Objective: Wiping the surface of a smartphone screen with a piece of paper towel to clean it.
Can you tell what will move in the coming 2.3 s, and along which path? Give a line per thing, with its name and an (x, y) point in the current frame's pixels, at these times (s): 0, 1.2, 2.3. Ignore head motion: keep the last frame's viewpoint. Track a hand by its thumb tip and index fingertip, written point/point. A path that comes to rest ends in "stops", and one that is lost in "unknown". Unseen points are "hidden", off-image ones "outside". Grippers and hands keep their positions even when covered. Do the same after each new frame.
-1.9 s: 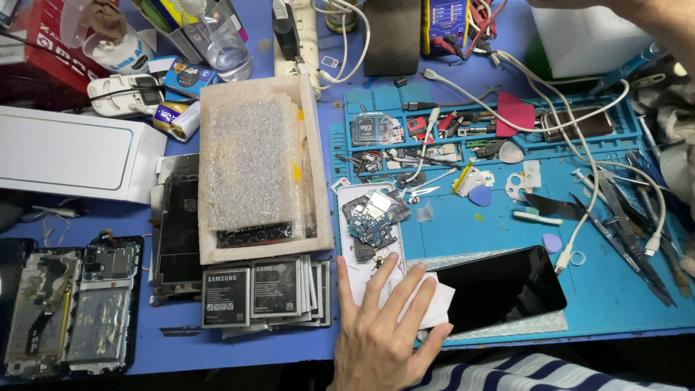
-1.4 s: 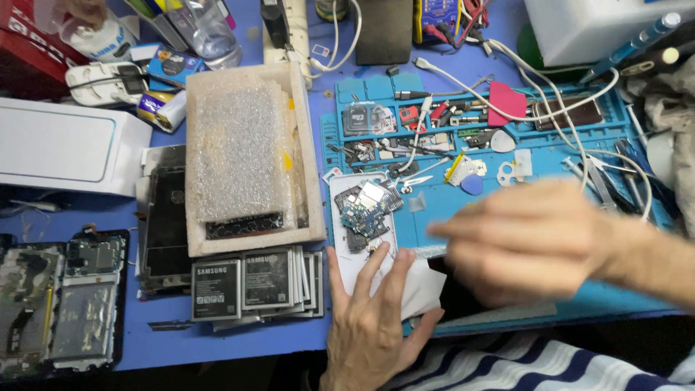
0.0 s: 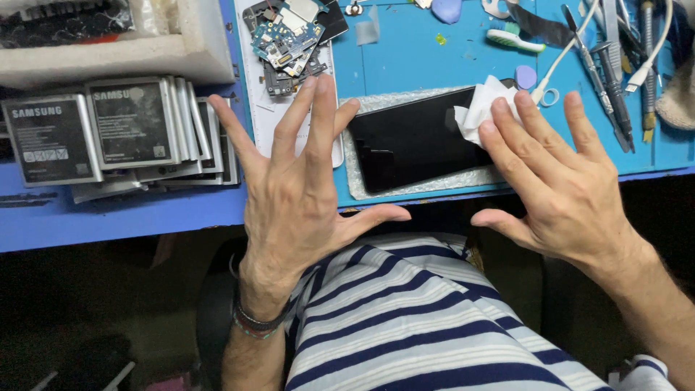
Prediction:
white paper towel: (489, 111) (373, 142) (441, 137)
black smartphone: (437, 137) (471, 116) (475, 136)
left hand: (423, 218)/(327, 92) (420, 213)/(301, 90) (419, 216)/(358, 89)
right hand: (468, 224)/(481, 125) (387, 265)/(362, 144) (449, 238)/(442, 133)

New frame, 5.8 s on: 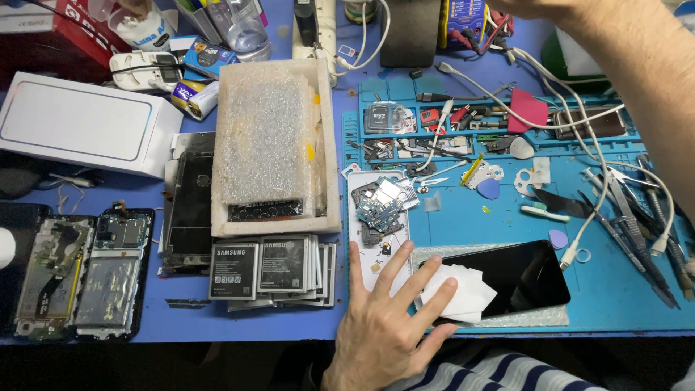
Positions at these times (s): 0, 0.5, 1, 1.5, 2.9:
white paper towel: (457, 293) (456, 293) (458, 293) (441, 297) (476, 269)
black smartphone: (500, 281) (500, 281) (500, 281) (500, 281) (506, 301)
left hand: (457, 328)/(453, 286) (458, 329)/(454, 285) (459, 327)/(456, 281) (454, 317)/(430, 259) (466, 334)/(415, 254)

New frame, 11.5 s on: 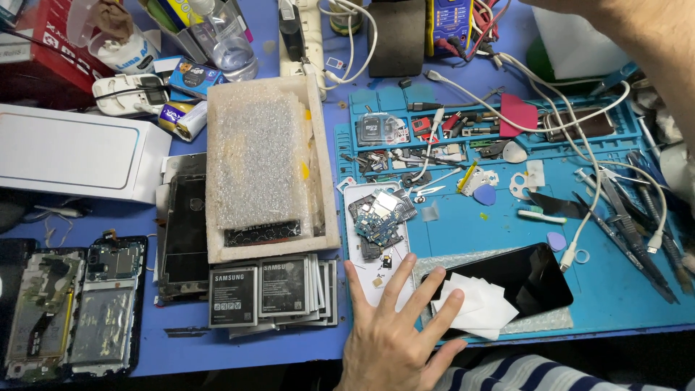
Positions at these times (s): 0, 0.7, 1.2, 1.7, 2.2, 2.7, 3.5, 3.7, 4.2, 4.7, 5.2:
white paper towel: (476, 306) (477, 307) (476, 303) (455, 293) (490, 294) (498, 301) (476, 269) (483, 265) (478, 267) (510, 263) (550, 267)
black smartphone: (504, 288) (504, 288) (504, 288) (504, 288) (505, 308) (511, 305) (503, 303) (499, 302) (497, 303) (501, 303) (505, 302)
left hand: (467, 344)/(461, 294) (468, 345)/(462, 296) (469, 339)/(460, 293) (456, 325)/(449, 280) (476, 350)/(440, 272) (474, 345)/(444, 272) (471, 343)/(443, 272) (475, 345)/(441, 272) (473, 347)/(437, 273) (474, 345)/(431, 273) (480, 344)/(426, 272)

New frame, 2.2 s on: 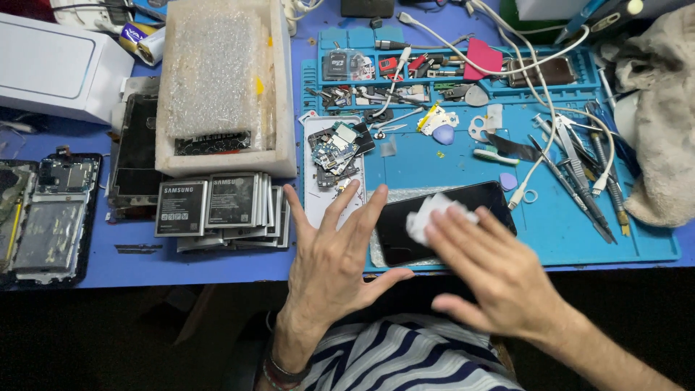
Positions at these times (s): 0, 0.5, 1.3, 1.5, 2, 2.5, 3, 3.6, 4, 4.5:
white paper towel: (437, 220) (444, 228) (424, 194) (432, 191) (427, 192) (457, 190) (495, 194) (470, 189) (444, 192) (449, 192)
left hand: (420, 273)/(385, 189) (417, 268)/(390, 190) (416, 268)/(388, 189) (419, 270)/(386, 189) (418, 272)/(382, 189) (418, 270)/(376, 189) (424, 268)/(372, 188) stops
right hand: (439, 290)/(440, 216) (448, 288)/(444, 223) (422, 276)/(405, 215) (425, 280)/(410, 218) (428, 275)/(412, 213) (447, 273)/(438, 208) (467, 276)/(469, 207) (433, 260)/(442, 193) (414, 259)/(437, 194) (409, 255)/(427, 194)

